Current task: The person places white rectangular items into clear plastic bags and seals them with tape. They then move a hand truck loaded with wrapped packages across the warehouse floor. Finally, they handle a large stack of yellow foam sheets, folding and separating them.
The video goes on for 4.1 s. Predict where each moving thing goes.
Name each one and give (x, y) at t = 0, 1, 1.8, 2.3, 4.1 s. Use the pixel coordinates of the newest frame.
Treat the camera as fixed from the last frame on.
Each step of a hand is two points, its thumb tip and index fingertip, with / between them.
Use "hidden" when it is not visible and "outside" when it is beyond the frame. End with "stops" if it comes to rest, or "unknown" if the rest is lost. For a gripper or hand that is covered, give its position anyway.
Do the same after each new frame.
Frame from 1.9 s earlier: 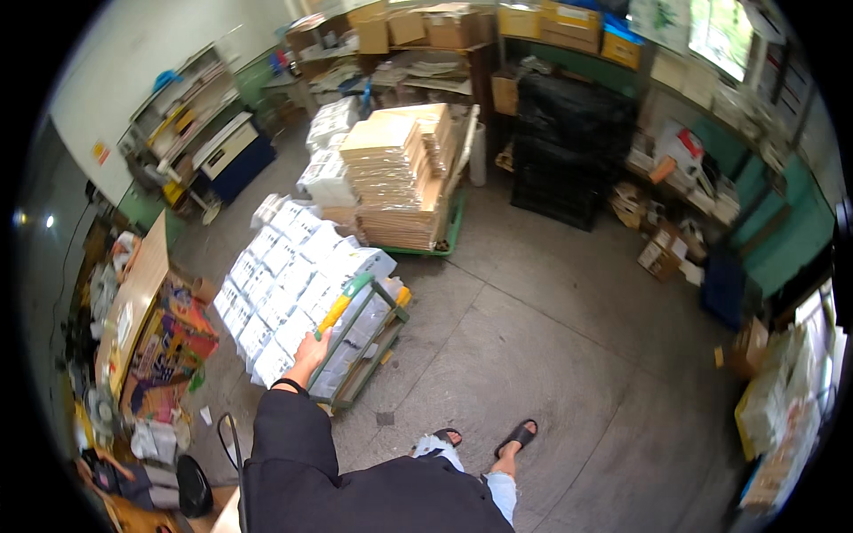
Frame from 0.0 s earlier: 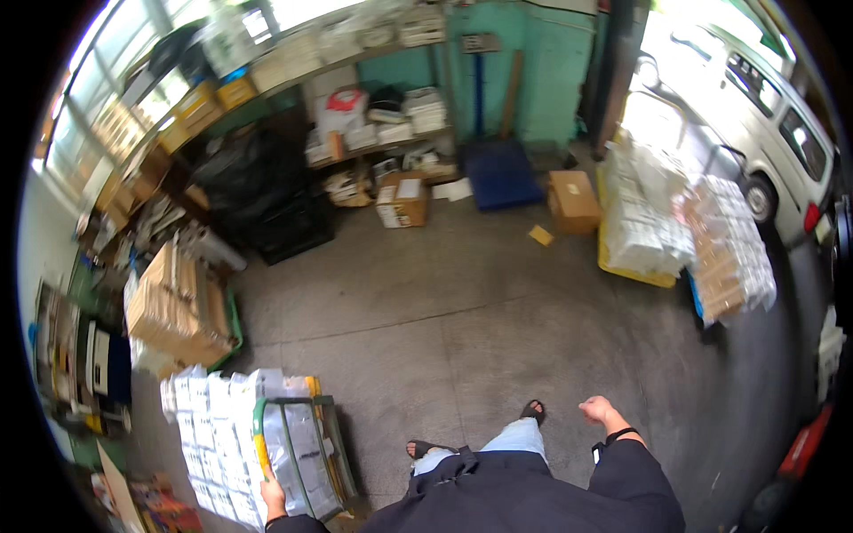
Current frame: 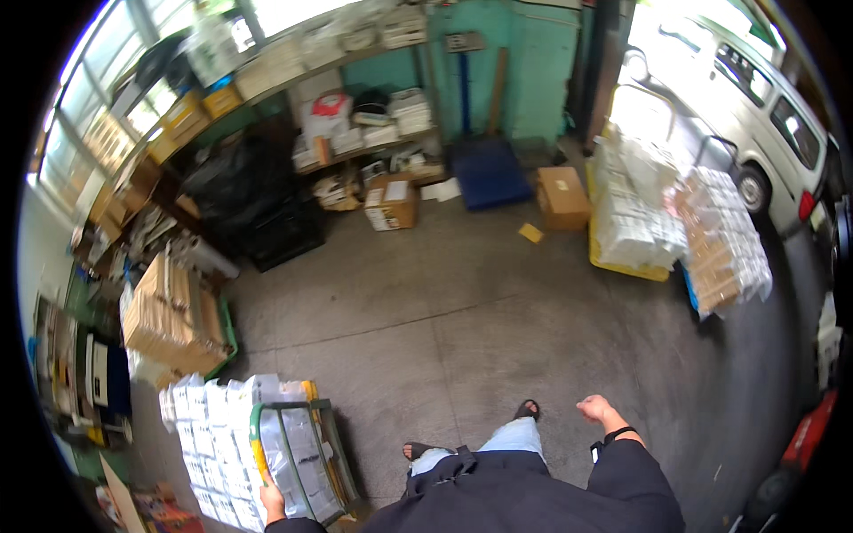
green-handled hand truck loaded with white wrapped packages: (253, 450) (398, 380) (538, 298) (545, 268) hidden
left hand: (265, 471)/(271, 487) (398, 380)/(393, 411) (545, 281)/(532, 288) (550, 234)/(544, 229) (751, 422)/(748, 420)
right hand: (578, 405)/(579, 410) (701, 383)/(699, 388) (738, 336)/(736, 341) (744, 337)/(741, 342) outside

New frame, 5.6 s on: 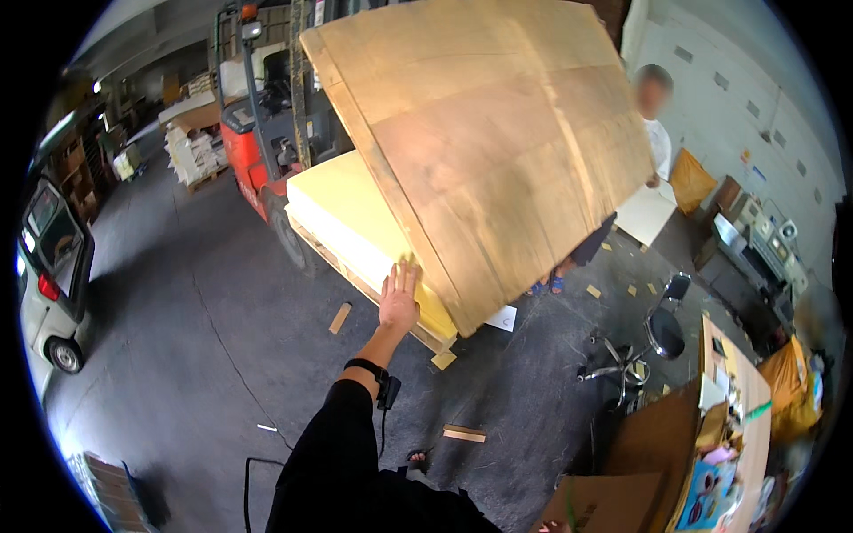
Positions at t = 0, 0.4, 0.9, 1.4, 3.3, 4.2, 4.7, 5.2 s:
bunch of large yellow sheets: (357, 220) (357, 220) (357, 220) (357, 220) (357, 220) (453, 205) (452, 198) (444, 201)
left hand: (412, 305)/(411, 271) (354, 326)/(348, 314) (298, 482)/(296, 481) (261, 466)/(265, 468) (386, 306)/(372, 301) (377, 361)/(369, 356) (388, 363)/(376, 359) (394, 362)/(381, 358)
right hand: (542, 521)/(538, 523) (542, 491)/(539, 493) (498, 515)/(495, 512) outside (620, 374)/(621, 381) (569, 178)/(564, 179) (565, 178)/(560, 179) (561, 177)/(555, 180)

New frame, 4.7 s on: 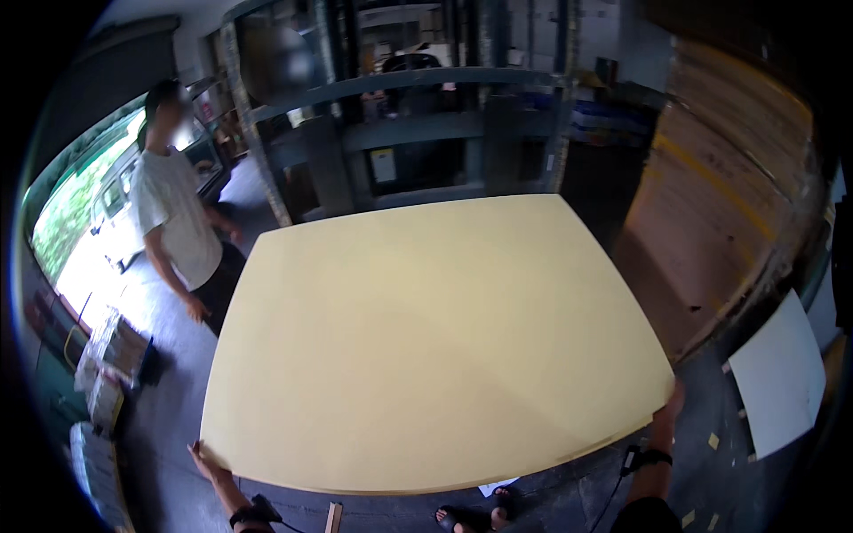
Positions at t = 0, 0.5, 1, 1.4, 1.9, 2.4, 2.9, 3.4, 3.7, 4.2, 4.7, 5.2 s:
bunch of large yellow sheets: (429, 340) (391, 346) (382, 350) (388, 354) (423, 336) (534, 355) (583, 367) (598, 373) (596, 373) (590, 374) (596, 374) (598, 372)
left hand: (189, 445)/(199, 436) (186, 449)/(198, 439) (188, 448)/(199, 439) (185, 449)/(198, 438) (304, 377)/(309, 366) (623, 409)/(622, 402) (619, 399)/(626, 390) (630, 413)/(631, 389) (623, 414)/(626, 388) (609, 399)/(617, 386) (618, 415)/(624, 389) (623, 408)/(629, 388)
right hand: (674, 379)/(667, 375) (666, 376)/(658, 372) (671, 364)/(661, 361) (674, 372)/(662, 367) (666, 368)/(654, 368) (657, 388)/(655, 396) (658, 371)/(662, 372) (674, 349)/(671, 362) (674, 351)/(671, 364) (673, 348)/(666, 366) (676, 348)/(676, 368) (675, 349)/(674, 366)

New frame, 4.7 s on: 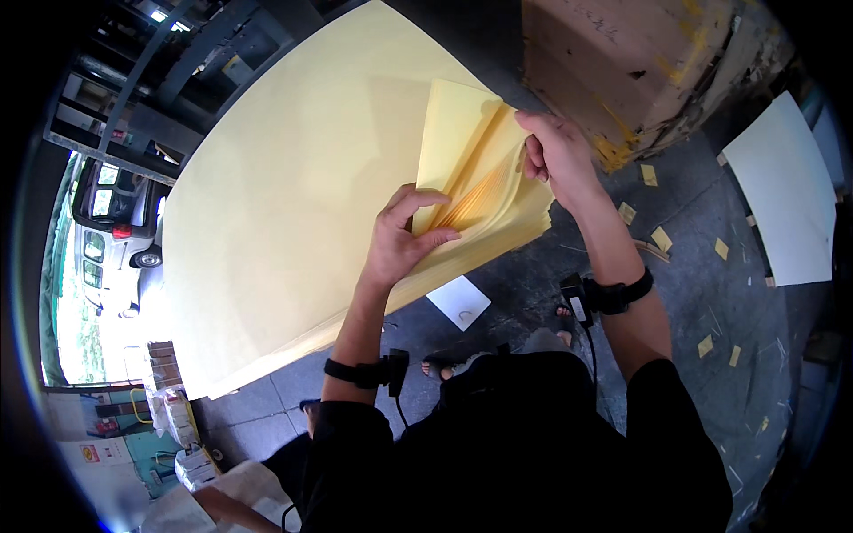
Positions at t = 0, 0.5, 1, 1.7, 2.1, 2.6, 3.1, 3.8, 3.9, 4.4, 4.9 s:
left hand: (454, 238)/(444, 198) (453, 228)/(449, 195) (445, 218)/(445, 187) (461, 234)/(452, 194) (445, 219)/(447, 189) (452, 225)/(446, 188) (457, 227)/(453, 191) (454, 216)/(449, 184) (456, 225)/(455, 189) (450, 215)/(452, 185) (463, 236)/(456, 191)
right hand: (522, 113)/(538, 148) (517, 116)/(529, 145) (512, 124)/(525, 153) (525, 119)/(540, 152) (521, 123)/(535, 153) (518, 126)/(530, 152) (531, 121)/(544, 156) (516, 132)/(534, 159) (522, 123)/(537, 152) (516, 135)/(534, 161) (531, 122)/(543, 160)

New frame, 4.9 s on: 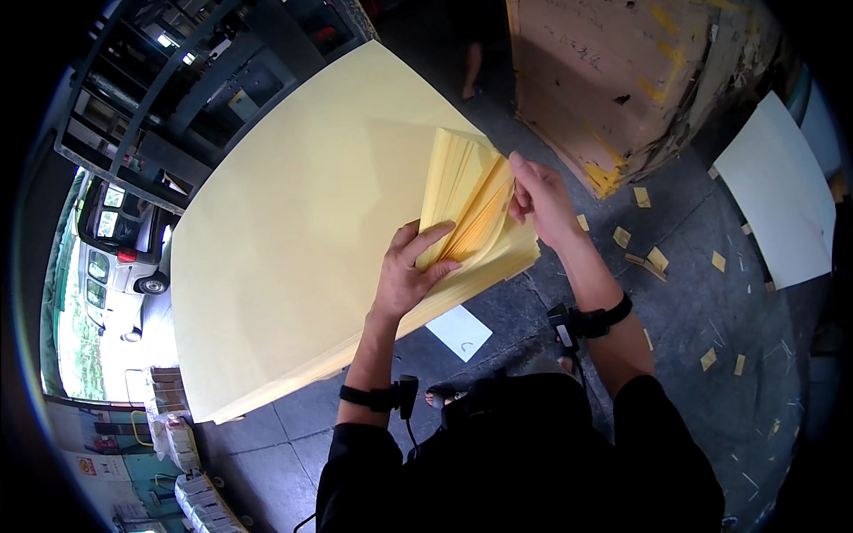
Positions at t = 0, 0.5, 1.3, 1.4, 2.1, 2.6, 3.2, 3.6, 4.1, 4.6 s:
left hand: (456, 267)/(448, 226) (453, 261)/(450, 229) (458, 268)/(449, 231) (458, 268)/(450, 230) (453, 267)/(448, 232) (454, 270)/(451, 235) (435, 241)/(453, 220) (434, 251)/(439, 229) (444, 266)/(442, 227) (431, 249)/(446, 224)
right hand: (512, 159)/(525, 193) (508, 164)/(525, 189) (509, 170)/(524, 194) (510, 171)/(525, 195) (513, 167)/(524, 191) (508, 171)/(521, 192) (506, 183)/(523, 202) (507, 165)/(518, 188) (504, 168)/(517, 190) (501, 171)/(511, 192)

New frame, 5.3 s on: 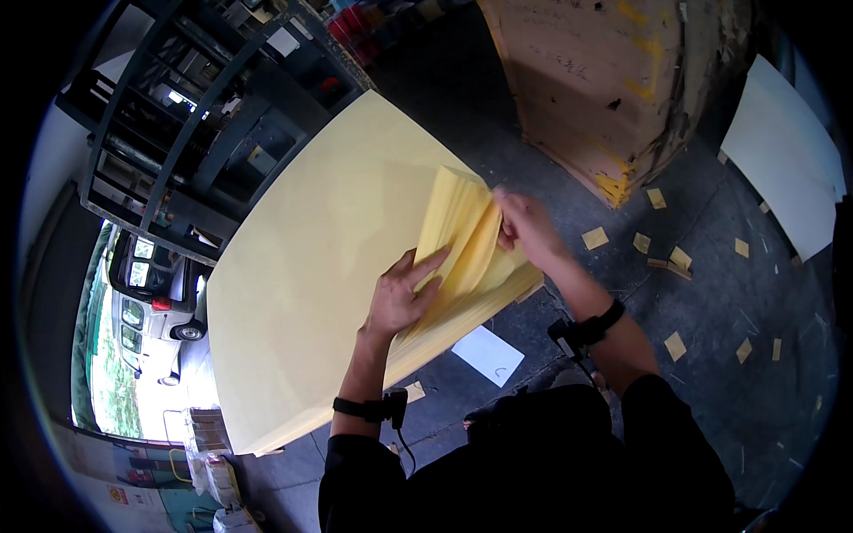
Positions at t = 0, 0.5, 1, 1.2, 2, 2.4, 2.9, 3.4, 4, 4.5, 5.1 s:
bunch of large yellow sheets: (364, 268) (363, 267) (364, 268) (363, 267) (364, 270) (363, 270) (361, 271) (356, 271) (315, 276) stops
left hand: (441, 284)/(445, 254) (450, 296)/(447, 262) (443, 285)/(450, 262) (455, 296)/(451, 262) (448, 290)/(450, 265) (448, 292)/(451, 265) (455, 298)/(454, 263) (449, 292)/(448, 258) (471, 353)/(469, 326) (477, 332)/(450, 295) (476, 331)/(443, 294)
right hand: (495, 197)/(508, 222) (493, 200)/(505, 218) (492, 198)/(504, 219) (493, 199)/(503, 219) (496, 203)/(507, 221) (503, 203)/(511, 222) (499, 201)/(504, 217) (512, 210)/(509, 213) (448, 241)/(441, 234) (485, 255)/(475, 252) (478, 236)/(468, 235)

